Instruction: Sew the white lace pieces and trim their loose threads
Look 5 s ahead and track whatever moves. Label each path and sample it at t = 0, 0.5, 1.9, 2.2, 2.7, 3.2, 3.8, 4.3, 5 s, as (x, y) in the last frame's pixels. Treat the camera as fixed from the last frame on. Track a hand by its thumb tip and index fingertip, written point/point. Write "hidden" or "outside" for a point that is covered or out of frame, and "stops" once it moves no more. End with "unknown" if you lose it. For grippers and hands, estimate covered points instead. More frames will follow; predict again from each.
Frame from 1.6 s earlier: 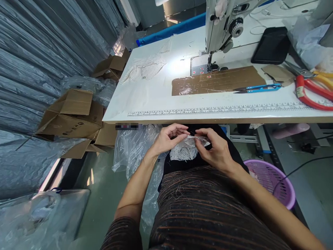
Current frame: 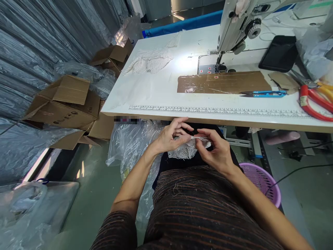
white lace piece: (191, 142) (192, 143) (197, 148) (198, 149) (197, 145) (196, 148) (200, 148) (196, 145) (195, 144)
left hand: (192, 142)/(191, 121) (194, 141)/(191, 123) (200, 142)/(197, 124) (200, 144)/(198, 126) (200, 143)/(197, 125) (201, 144)/(198, 126) (204, 144)/(202, 127) (201, 142)/(198, 127) (197, 142)/(195, 137)
right hand: (198, 142)/(197, 131) (200, 141)/(199, 131) (202, 140)/(200, 142) (203, 138)/(202, 142) (207, 137)/(202, 131) (202, 143)/(198, 141) (205, 136)/(204, 143) (202, 143)/(203, 135) (201, 142)/(199, 135)

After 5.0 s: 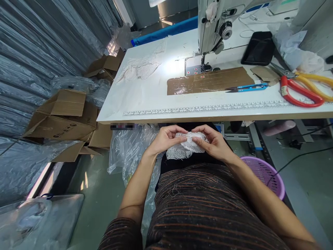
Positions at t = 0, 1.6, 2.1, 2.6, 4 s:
white lace piece: (189, 143) (193, 98) stops
white lace piece: hidden (170, 133) (182, 145) (182, 145) (178, 143)
left hand: (190, 141)/(188, 136) (158, 112)/(149, 103) (179, 135)/(178, 133) (180, 140)/(180, 140) (183, 136)/(176, 122)
right hand: (193, 140)/(192, 134) (228, 150)/(216, 125) unknown

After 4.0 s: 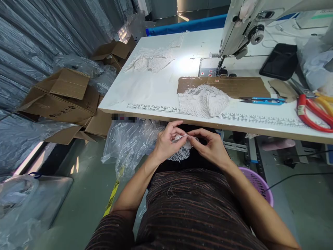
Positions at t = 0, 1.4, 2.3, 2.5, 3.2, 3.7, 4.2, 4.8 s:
white lace piece: (181, 145) (191, 147) (191, 146) (192, 146) (191, 144) (194, 149) (196, 149) (193, 146)
left hand: (187, 139)/(183, 123) (193, 138)/(190, 131) (194, 143)/(190, 134) (194, 142)/(190, 133) (194, 140)/(189, 131) (197, 145)/(191, 130) (197, 143)/(191, 131) (197, 141)/(190, 130)
right hand: (189, 139)/(187, 137) (197, 135)/(195, 140) (199, 140)/(196, 139) (199, 141)/(197, 139) (199, 144)/(197, 140) (199, 143)/(199, 147) (202, 139)/(200, 145) (200, 144)/(196, 141)

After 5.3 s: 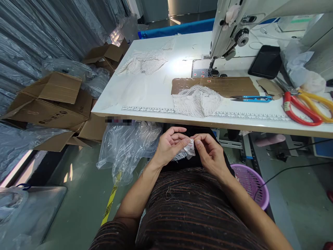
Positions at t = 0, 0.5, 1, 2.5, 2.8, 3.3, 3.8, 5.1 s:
right hand: (196, 141)/(193, 143) (204, 136)/(199, 132) (199, 144)/(192, 142) (201, 140)/(198, 141) (196, 144)/(192, 140) (198, 141)/(195, 139) (198, 144)/(195, 142) (194, 148)/(196, 142)

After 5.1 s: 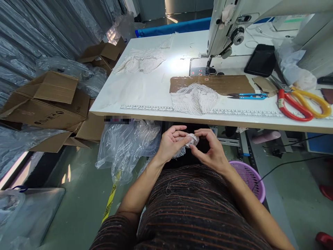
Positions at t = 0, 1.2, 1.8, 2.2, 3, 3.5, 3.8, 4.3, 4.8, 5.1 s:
white lace piece: (190, 141) (189, 137) (220, 122) (256, 105) stops
white lace piece: hidden (172, 149) (174, 147) (176, 147) (183, 143) (183, 146) (188, 146) (182, 148) (191, 134) (184, 134)
blue thread snips: (249, 96) (249, 96) (249, 96) (249, 96) (249, 96) (249, 96) (249, 96) (249, 96) (249, 96) (238, 93)
left hand: (193, 139)/(186, 129) (189, 131)/(186, 124) (172, 135)/(171, 132) (175, 140)/(174, 140) (179, 138)/(176, 131) (170, 131)/(170, 125) (182, 141)/(185, 132) (189, 140)/(187, 140) (195, 129)/(193, 132) (193, 128)/(193, 128)
right hand: (192, 145)/(194, 139) (195, 129)/(190, 128) unknown

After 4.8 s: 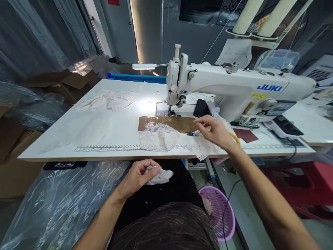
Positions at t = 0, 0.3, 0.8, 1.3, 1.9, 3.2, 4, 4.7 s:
white lace piece: (159, 137) (159, 137) (159, 137) (159, 137) (159, 137) (167, 128) (145, 199) (145, 196)
white lace piece: (159, 176) (152, 178) (153, 194) (148, 196) (157, 185) (138, 188) (129, 206) (140, 201)
blue thread snips: (193, 133) (192, 133) (180, 166) (163, 185) (178, 121) hidden (176, 127) (176, 127)
left hand: (162, 171)/(161, 174) (160, 171)/(161, 170) (161, 184)/(162, 183) (159, 187)/(156, 191) (162, 186)/(161, 190) (151, 165)/(149, 159) (138, 182)/(147, 176) (150, 193)/(148, 190)
right hand: (196, 129)/(192, 130) (192, 134)/(191, 135) (179, 161)/(178, 160) (163, 185)/(160, 192) (181, 121)/(180, 122) (173, 118)/(174, 119) (141, 179)/(151, 174) (152, 191)/(154, 190)

